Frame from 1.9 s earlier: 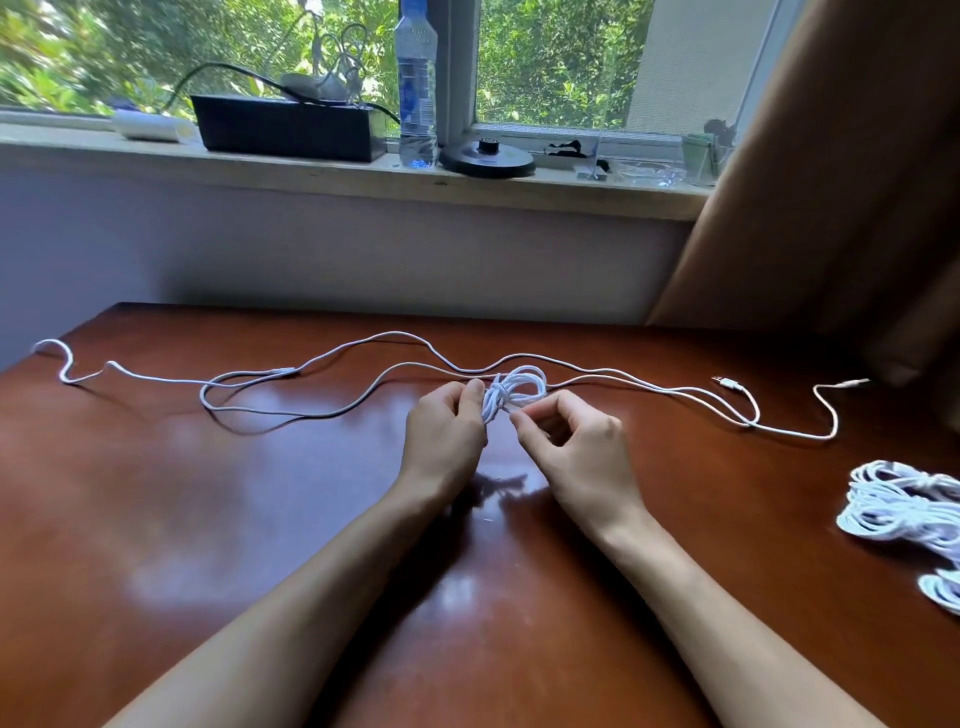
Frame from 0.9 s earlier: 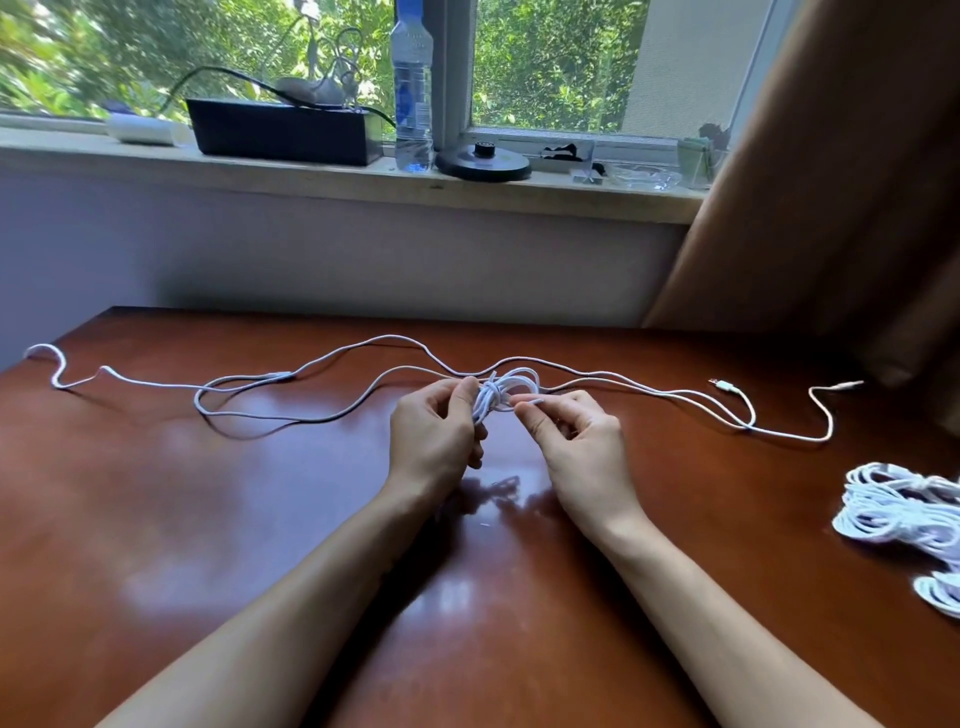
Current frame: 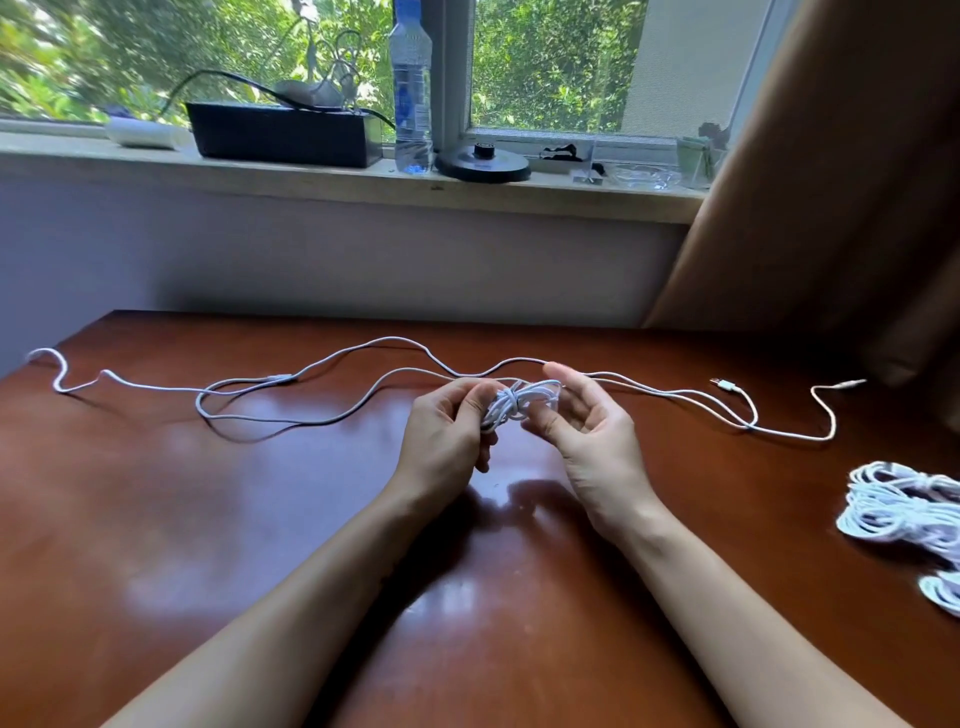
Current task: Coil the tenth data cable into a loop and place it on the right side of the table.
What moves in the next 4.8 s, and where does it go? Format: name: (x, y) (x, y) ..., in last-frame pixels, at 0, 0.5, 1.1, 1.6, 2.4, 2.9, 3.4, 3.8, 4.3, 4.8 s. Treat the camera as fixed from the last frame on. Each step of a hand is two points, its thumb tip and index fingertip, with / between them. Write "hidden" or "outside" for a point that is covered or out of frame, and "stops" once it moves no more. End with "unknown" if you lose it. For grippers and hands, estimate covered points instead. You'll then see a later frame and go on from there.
white data cable: (518, 399) (527, 413) (530, 417) (516, 418) (512, 424) (504, 417) (509, 417) (511, 412) (524, 410) (520, 404)
left hand: (486, 384)/(511, 393) (495, 397)/(515, 407) (541, 426)/(533, 413) (530, 430)/(509, 428) (522, 439)/(496, 435) (508, 430)/(488, 421) (510, 424)/(496, 421) (510, 420)/(497, 419) (525, 420)/(508, 417) (521, 407)/(510, 414)
right hand: (527, 405)/(544, 371) (534, 419)/(544, 407) (542, 407)/(552, 404) (530, 418)/(533, 405) (528, 426)/(518, 427) (546, 429)/(514, 424) (538, 427)/(521, 424) (535, 420)/(526, 420) (540, 417)/(508, 410) (538, 403)/(524, 386)

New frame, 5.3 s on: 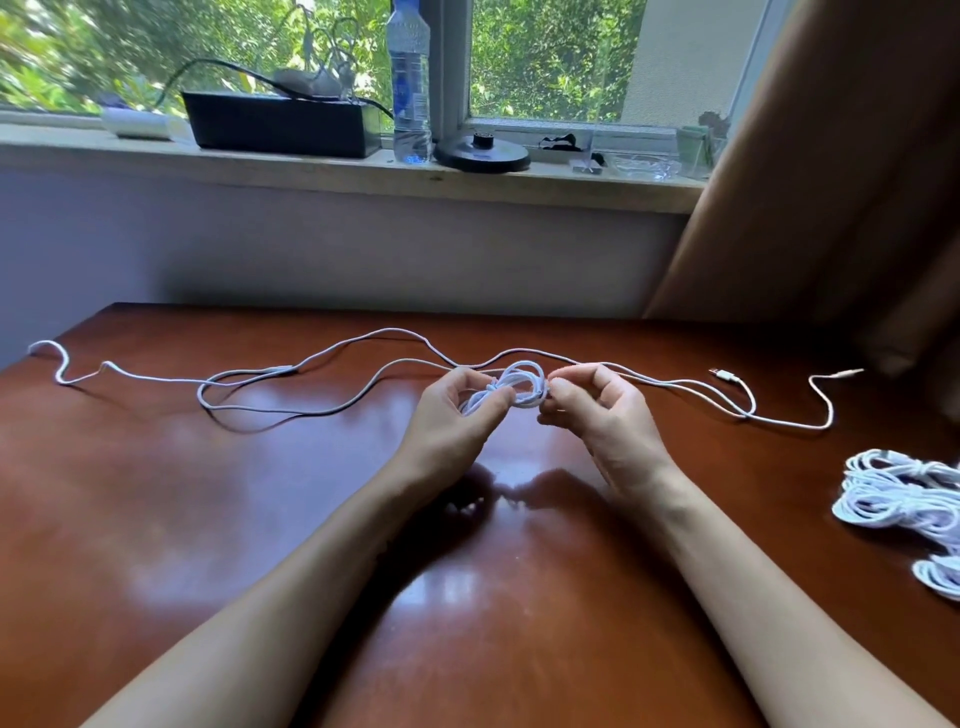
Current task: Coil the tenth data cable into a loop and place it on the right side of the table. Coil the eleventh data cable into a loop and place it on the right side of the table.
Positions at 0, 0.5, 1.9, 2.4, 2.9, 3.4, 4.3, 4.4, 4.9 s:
white data cable: (507, 387) (580, 422) (862, 502) (860, 500) (845, 507) stops
left hand: (508, 389)/(498, 395) (585, 440)/(583, 419) (873, 526)/(875, 497) (841, 508)/(846, 464) (758, 432)/(768, 407) (744, 409)/(748, 398) (701, 351)/(697, 363) (685, 346)/(676, 355) (571, 337)/(563, 269)
right hand: (551, 385)/(548, 380) (622, 433)/(620, 409) (955, 542)/(947, 512) outside/(951, 487) (852, 439)/(837, 420) (804, 429)/(784, 410) (788, 388)/(778, 386) (778, 380)/(767, 379) (665, 323)/(654, 317)

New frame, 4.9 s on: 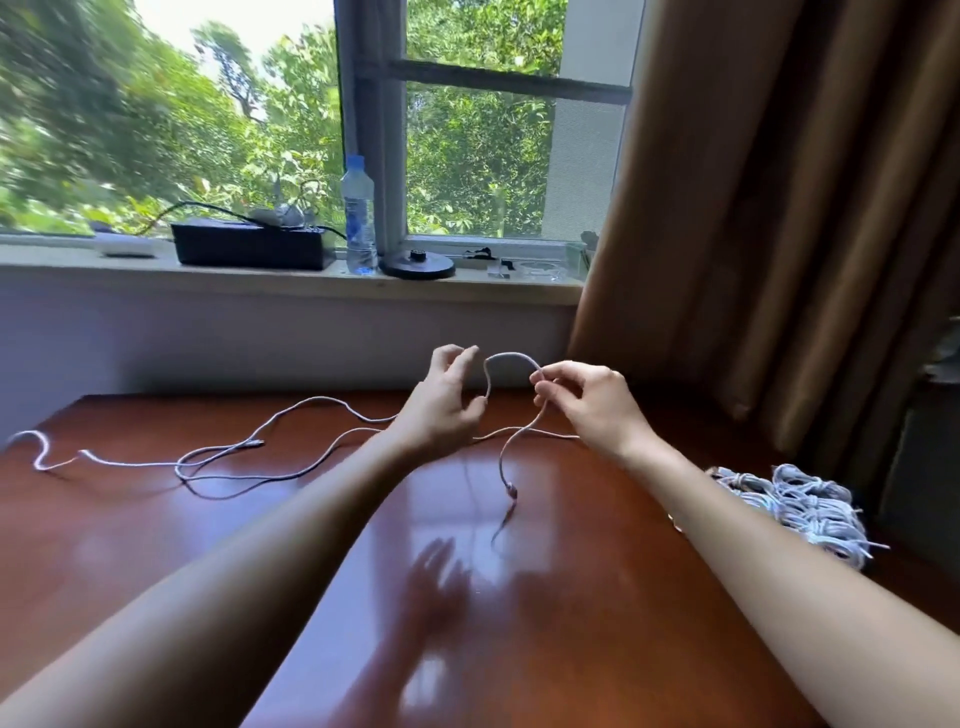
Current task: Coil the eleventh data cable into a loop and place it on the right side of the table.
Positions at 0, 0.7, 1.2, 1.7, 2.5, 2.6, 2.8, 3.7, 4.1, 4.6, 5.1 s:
white data cable: (367, 419) (367, 420) (379, 407) (382, 403) (380, 415) (388, 420) (393, 424) (411, 437) (418, 439) (412, 447) (410, 444)
left hand: (481, 400)/(474, 352) (398, 456)/(407, 468) (385, 436)/(393, 448) (372, 423)/(385, 433) (336, 416)/(362, 402) (336, 414)/(369, 403) (348, 416)/(381, 404) (361, 414)/(389, 418) (380, 431)/(400, 439) (408, 457)/(396, 476) (374, 424)/(404, 474)
right hand: (540, 386)/(533, 383) (459, 411)/(463, 381) (446, 445)/(448, 425) (443, 451)/(444, 447) (452, 464)/(453, 460) (448, 470)/(447, 467) (425, 489)/(424, 484) (427, 462)/(469, 475) (445, 455)/(444, 453) (447, 444)/(463, 454) (459, 437)/(468, 440)

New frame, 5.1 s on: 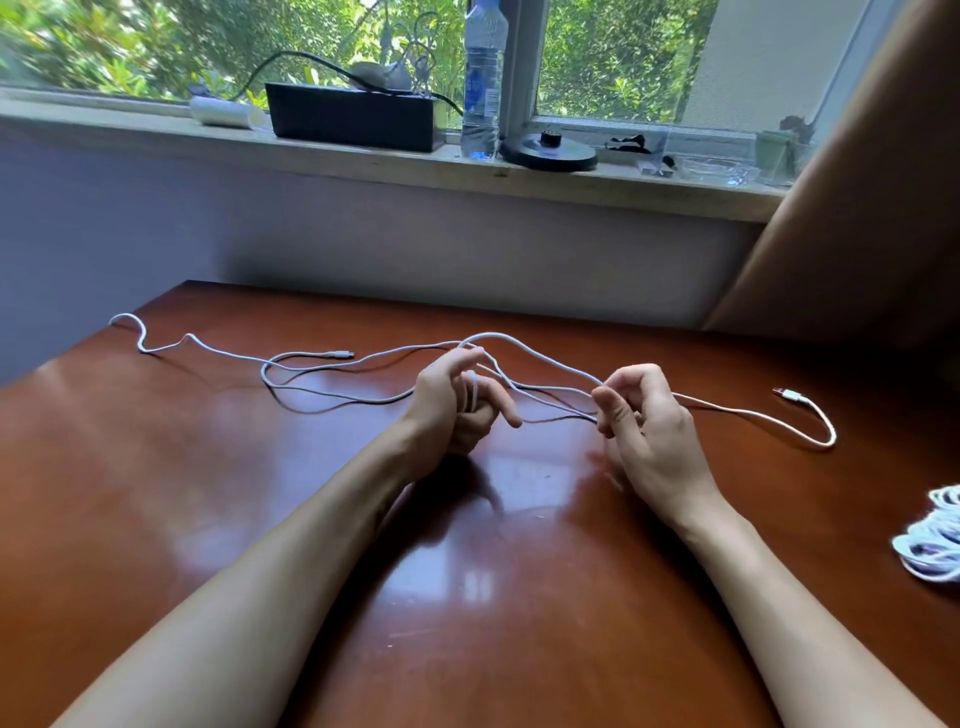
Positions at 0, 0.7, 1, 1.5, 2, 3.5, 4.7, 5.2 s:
white data cable: (518, 381) (513, 388) (506, 398) (511, 393) (497, 408) (511, 353) (506, 400) (523, 401)
left hand: (485, 354)/(518, 425) (421, 336)/(452, 347) (441, 336)/(461, 324) (469, 348)/(481, 314) (474, 353)/(483, 310) (476, 362)/(458, 400) (445, 335)/(469, 329) (465, 366)/(489, 366)
right hand: (598, 389)/(607, 392) (551, 439)/(556, 438) (531, 465)/(526, 456) (538, 435)/(528, 427) (555, 408)/(542, 393) (599, 378)/(607, 411) (570, 403)/(558, 393) (586, 391)/(577, 373)

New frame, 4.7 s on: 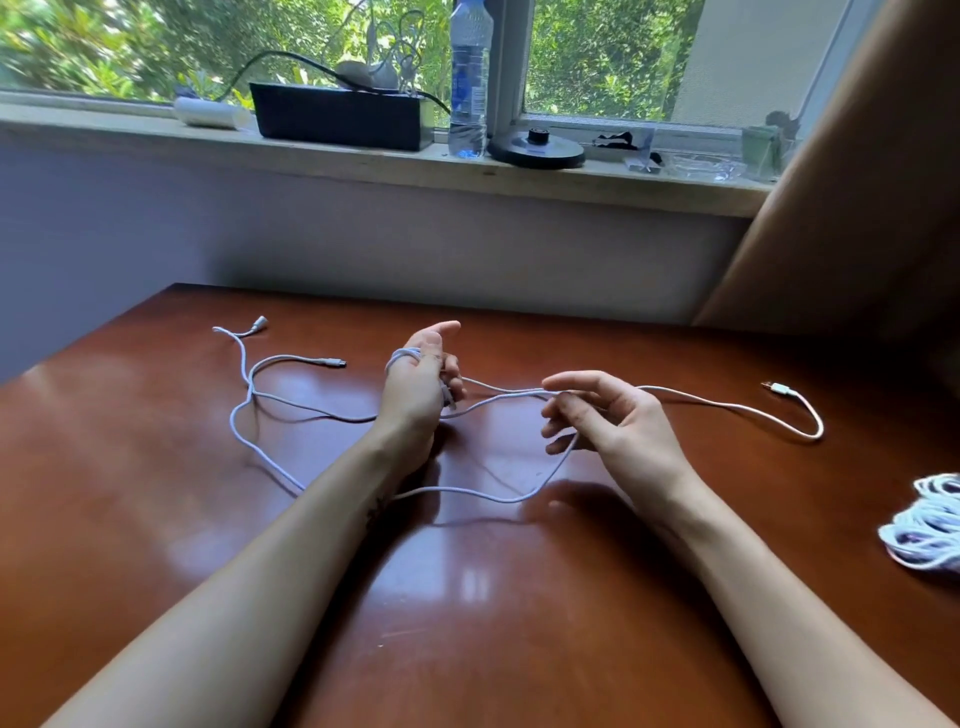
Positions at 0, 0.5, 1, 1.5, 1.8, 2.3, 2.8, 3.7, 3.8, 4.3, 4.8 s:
white data cable: (495, 398) (512, 399) (503, 390) (483, 392) (477, 383) (466, 391) (451, 379) (441, 386) (443, 386) (431, 360) (446, 363)
left hand: (434, 334)/(458, 328) (454, 364)/(478, 364) (469, 348)/(487, 353) (513, 405)/(483, 423) (503, 375)/(467, 425) (478, 368)/(478, 421) (460, 349)/(465, 396) (430, 339)/(455, 334) (436, 339)/(460, 335) (456, 345)/(477, 342) (487, 357)/(511, 397)
right hand: (559, 400)/(546, 390) (575, 387)/(565, 370) (573, 379)/(579, 362) (584, 372)/(600, 378) (579, 379)/(583, 374) (590, 372)/(572, 382) (600, 381)/(605, 373) (542, 437)/(525, 435) (553, 423)/(533, 418) (582, 391)/(569, 377) (579, 380)/(599, 373)

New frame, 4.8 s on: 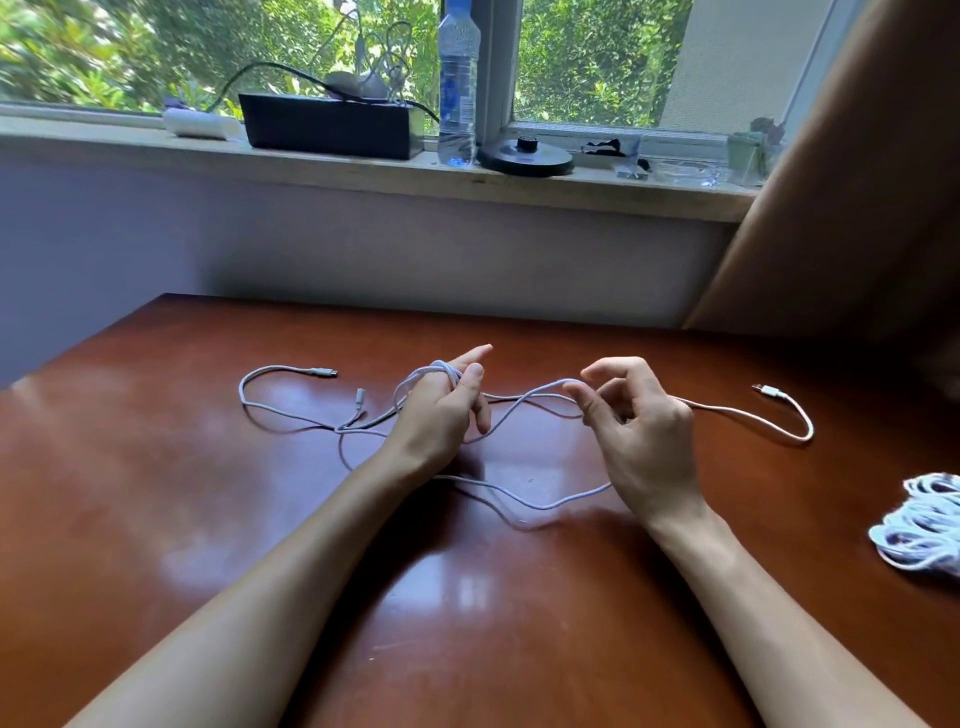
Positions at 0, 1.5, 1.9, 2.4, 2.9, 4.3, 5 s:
white data cable: (437, 371) (471, 363) (404, 370) (435, 386) (424, 357) (467, 390) (462, 387)
left hand: (478, 364)/(502, 403) (474, 356)/(450, 401) (406, 339)/(404, 365) (422, 333)/(432, 308) (461, 338)/(444, 293) (507, 378)/(523, 439) (454, 357)/(464, 394)
right hand: (569, 386)/(589, 378) (568, 394)/(579, 411) (550, 417)/(553, 416) (524, 451)/(522, 450) (540, 408)/(538, 394) (571, 395)/(560, 387) (562, 399)/(572, 389)

